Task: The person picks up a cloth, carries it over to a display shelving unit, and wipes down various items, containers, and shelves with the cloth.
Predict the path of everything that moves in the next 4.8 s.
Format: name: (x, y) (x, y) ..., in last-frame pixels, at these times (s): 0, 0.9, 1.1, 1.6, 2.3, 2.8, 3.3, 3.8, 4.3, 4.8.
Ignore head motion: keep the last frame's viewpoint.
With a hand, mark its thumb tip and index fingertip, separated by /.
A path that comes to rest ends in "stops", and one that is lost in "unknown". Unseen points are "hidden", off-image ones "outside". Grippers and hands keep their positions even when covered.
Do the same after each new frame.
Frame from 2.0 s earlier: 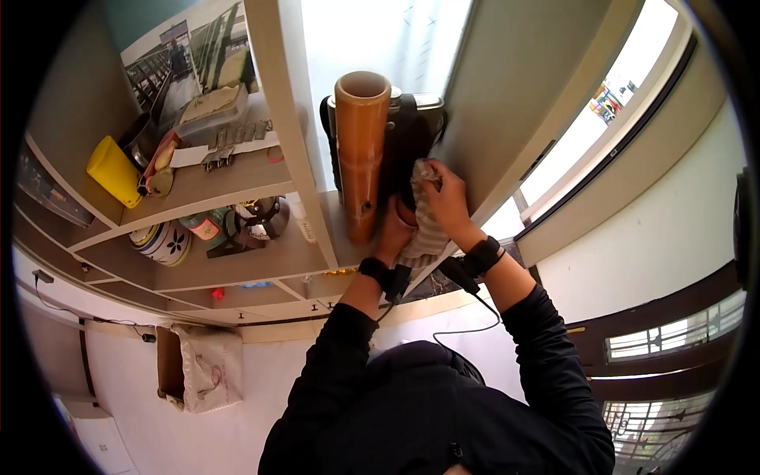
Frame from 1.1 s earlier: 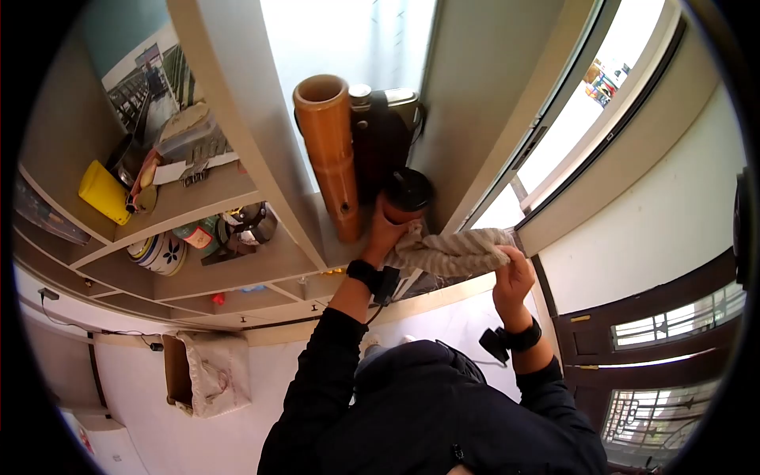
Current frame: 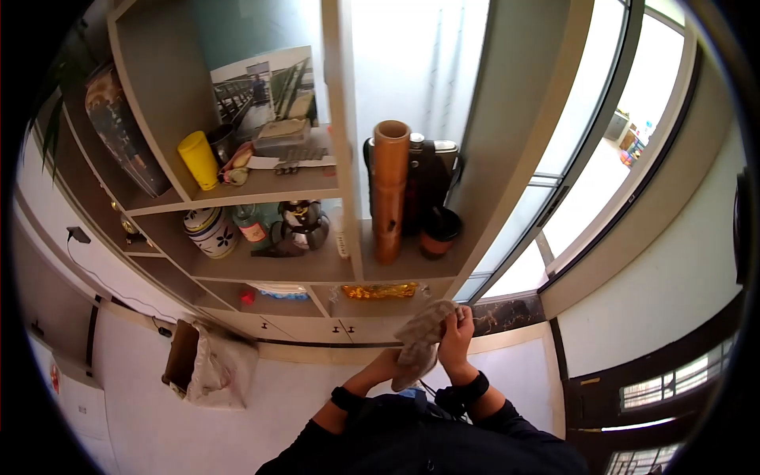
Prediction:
striped beige cloth: (419, 338) (281, 346) (296, 297) (305, 276) (221, 280) (210, 280) (300, 279) (250, 278) (297, 280) (231, 283)
left hand: (415, 367)/(416, 354) (244, 342)/(247, 337) (257, 309)/(268, 306) (278, 282)/(282, 269) (207, 284)/(211, 274) (201, 288)/(204, 276) (278, 298)/(290, 279) (239, 283)/(241, 281) (271, 297)/(278, 276) (222, 294)/(223, 273)
right hand: (451, 311)/(452, 312) (346, 330)/(344, 326) (325, 295)/(343, 283) (316, 280)/(336, 268) (220, 287)/(236, 274) (208, 288)/(217, 275) (302, 280)/(313, 269) (243, 287)/(256, 276) (305, 283)/(325, 275) (227, 294)/(238, 279)

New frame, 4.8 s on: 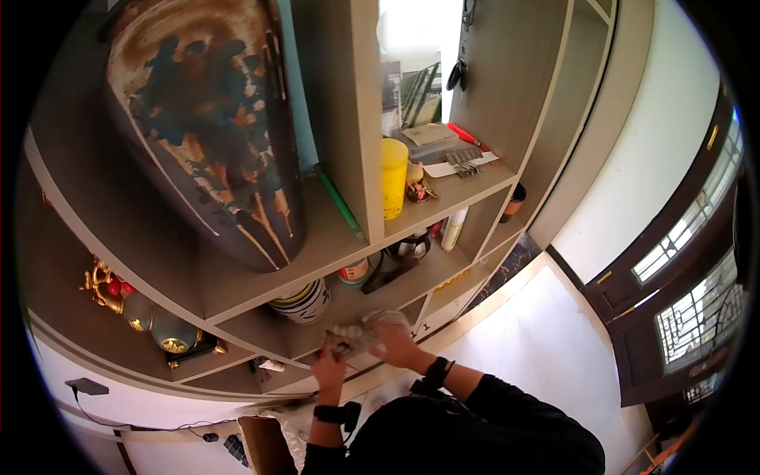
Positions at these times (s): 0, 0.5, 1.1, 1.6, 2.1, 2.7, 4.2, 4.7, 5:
striped beige cloth: (356, 335) (417, 300) (352, 334) (420, 295) (354, 336) (400, 313) (368, 329) (380, 361) (336, 370)
left hand: (339, 356)/(329, 332) (395, 331)/(389, 313) (338, 356)/(324, 331) (396, 332)/(389, 310) (335, 365)/(321, 340) (380, 341)/(373, 312) (368, 341)/(362, 327) (346, 349)/(362, 332) (306, 365)/(320, 347)
right hand: (371, 346)/(373, 323) (439, 295)/(445, 281) (368, 340)/(367, 325) (440, 285)/(446, 271) (379, 336)/(379, 322) (423, 303)/(430, 291) (393, 336)/(386, 323) (403, 324)/(385, 304) (470, 231)/(456, 205)

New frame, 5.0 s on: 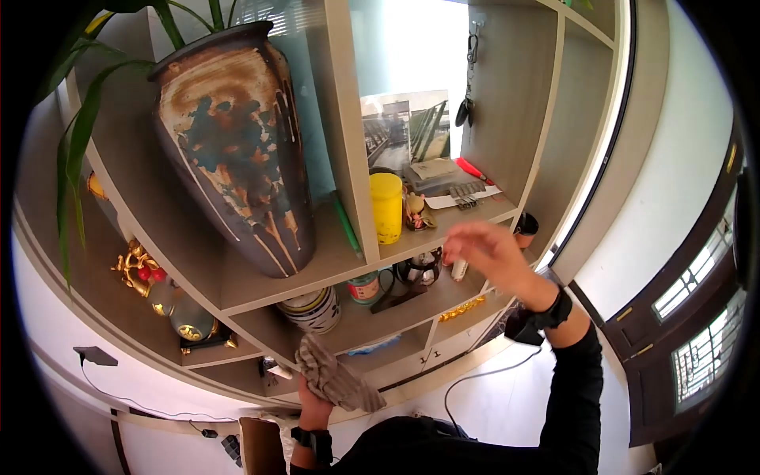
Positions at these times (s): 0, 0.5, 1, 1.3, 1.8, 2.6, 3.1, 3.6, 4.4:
striped beige cloth: (332, 376) (346, 378) (352, 375) (394, 343) (405, 347) (401, 365) (433, 358) (415, 358) (414, 354)
yellow plastic canister: (386, 208) (387, 208) (462, 206) (458, 317) (448, 334) (425, 371) (427, 373) (429, 374) (436, 366)
left hand: (306, 367)/(322, 354) (319, 372)/(333, 359) (331, 369)/(345, 356) (361, 342)/(378, 325) (379, 348)/(401, 333) (399, 341)/(416, 339) (420, 363)/(420, 346) (412, 349)/(413, 334) (411, 352)/(415, 338)
right hand: (452, 257)/(441, 234) (381, 213)/(379, 166) (480, 212)/(478, 157) (483, 315)/(475, 278) (466, 332)/(464, 309) (409, 383)/(420, 351) (424, 368)/(430, 348) (415, 378)/(424, 342) (423, 375)/(439, 339)

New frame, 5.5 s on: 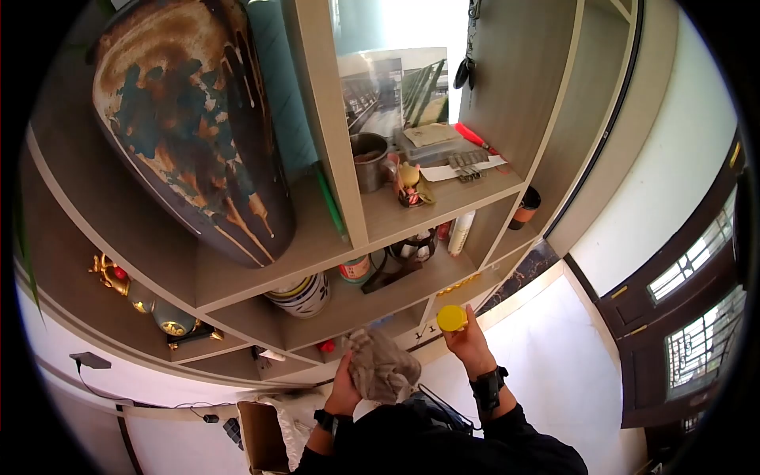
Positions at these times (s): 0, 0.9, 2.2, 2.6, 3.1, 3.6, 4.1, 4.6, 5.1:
striped beige cloth: (381, 366) (381, 370) (385, 383) (370, 391) (357, 398) (361, 397) (361, 389) (354, 392) (359, 389)
yellow plastic canister: (451, 318) (426, 335) (479, 304) (405, 178) (475, 172) (455, 166) stops
steel mug: (368, 162) (368, 162) (368, 162) (368, 162) (368, 162) (368, 162) (368, 162) (370, 164) (398, 153)
left hand: (352, 351)/(369, 343) (352, 356)/(368, 348) (358, 368)/(372, 360) (342, 379)/(353, 369) (330, 385)/(341, 374) (335, 385)/(347, 374) (334, 380)/(345, 367) (328, 383)/(338, 371) (334, 377)/(346, 366)
right hand: (468, 308)/(454, 305) (438, 321)/(421, 323) (492, 307)/(501, 277) (404, 183)/(412, 126) (465, 160)/(474, 122) (442, 169)/(452, 129) (391, 190)/(392, 158) (383, 175)/(380, 146) (423, 197)/(430, 174)

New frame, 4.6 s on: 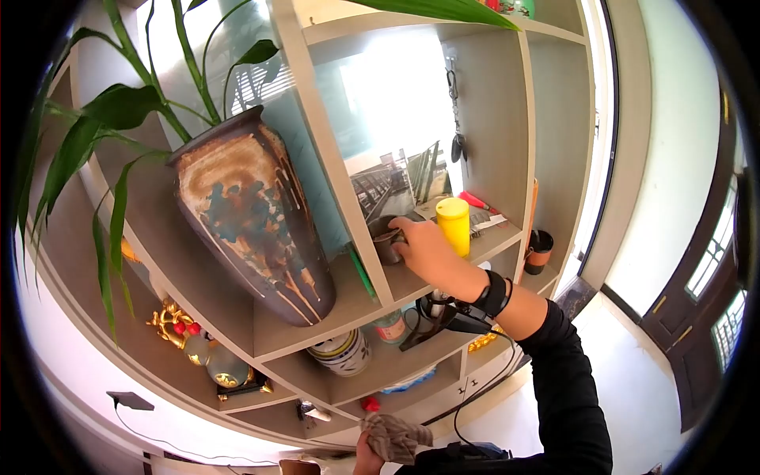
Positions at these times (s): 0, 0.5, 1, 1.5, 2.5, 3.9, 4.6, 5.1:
striped beige cloth: (394, 437) (400, 434) (404, 433) (366, 392) hidden (396, 422) (379, 442) (384, 415)
steel mug: (387, 240) (400, 230) (429, 303) (395, 403) (400, 410) (399, 417) (400, 436) (375, 444)
left hand: (370, 430)/(380, 420) (375, 425)/(387, 415) (381, 422)/(393, 414) (381, 423)/(359, 405) unknown
right hand: (399, 247)/(393, 225) (423, 259)/(425, 242) (453, 330)/(462, 325) (418, 418)/(427, 402) (422, 420)/(410, 398) (422, 430)/(410, 404) (422, 435)/(406, 411) (395, 449)/(380, 432)

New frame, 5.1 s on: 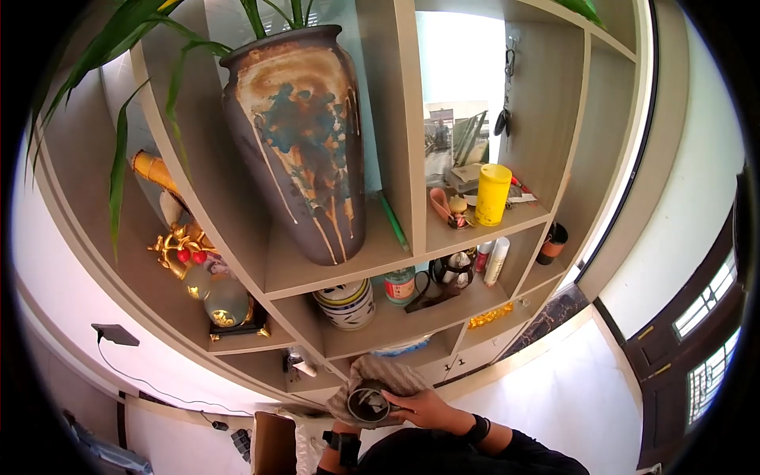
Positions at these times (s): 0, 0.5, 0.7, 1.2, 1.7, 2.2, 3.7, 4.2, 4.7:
striped beige cloth: (380, 376) (363, 372) (362, 377) (373, 390) (364, 387) (369, 388) (361, 391) (367, 392) (369, 397)
yellow plastic canister: (492, 195) (492, 195) (492, 195) (492, 195) (492, 195) (492, 195) (492, 195) (479, 188) (435, 205)
steel mug: (369, 405) (375, 395) (403, 362) (470, 213) (445, 207) (445, 210) (439, 173) stops
left hand: (366, 395)/(364, 381) (364, 372)/(370, 361) (339, 365)/(343, 358) (351, 374)/(357, 373) (341, 374)/(348, 369) (345, 374)/(352, 367) (335, 380)/(344, 373) (338, 380)/(348, 373) (345, 386)/(352, 380)
right hand: (392, 413)/(382, 392) (400, 406)/(388, 380) (421, 384)/(414, 354) (488, 243)/(500, 209) (444, 224)/(460, 200) (443, 243)/(460, 189) (497, 177)/(530, 144) (472, 194)/(496, 151) (427, 221)/(440, 173)

